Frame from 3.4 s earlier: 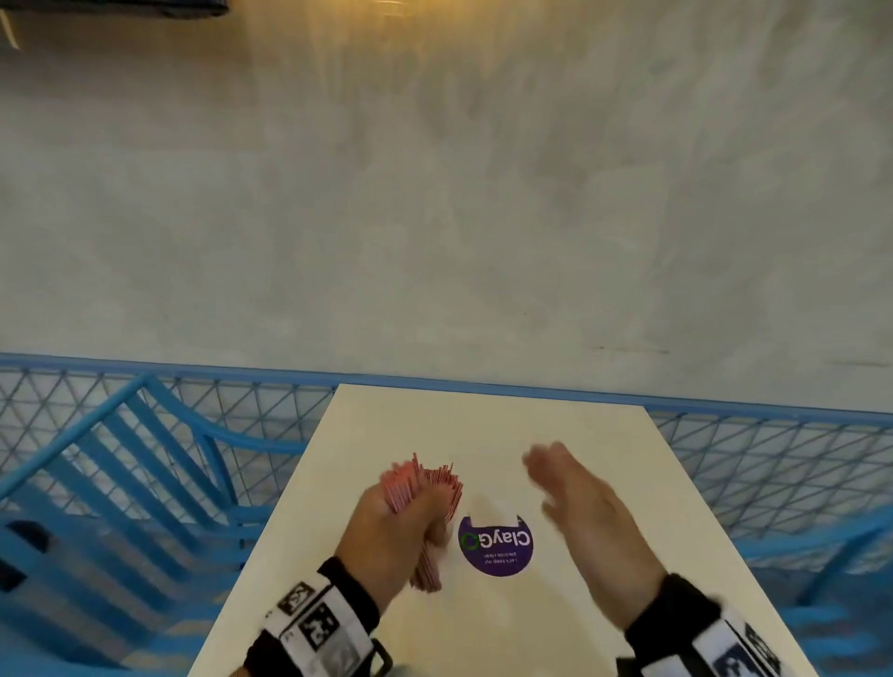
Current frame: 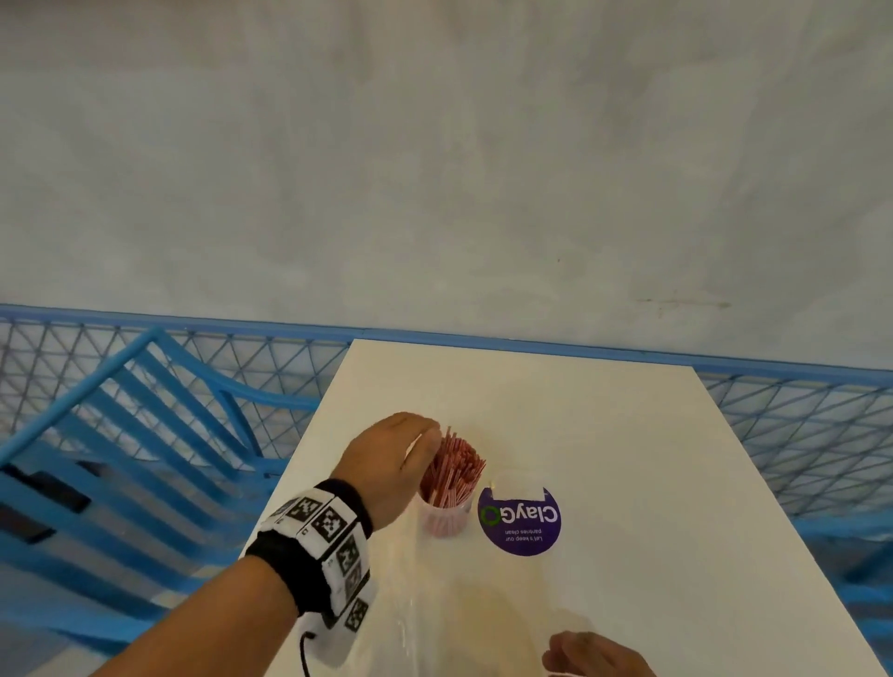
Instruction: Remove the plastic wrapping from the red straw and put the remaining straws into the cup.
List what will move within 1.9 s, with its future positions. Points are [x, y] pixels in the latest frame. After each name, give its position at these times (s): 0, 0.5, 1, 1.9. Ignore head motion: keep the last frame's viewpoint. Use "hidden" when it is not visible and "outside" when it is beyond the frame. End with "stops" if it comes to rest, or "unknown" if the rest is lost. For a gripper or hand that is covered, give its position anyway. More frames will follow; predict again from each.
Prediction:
clear plastic wrapping: [395, 607] [395, 607] [358, 659] [297, 644]

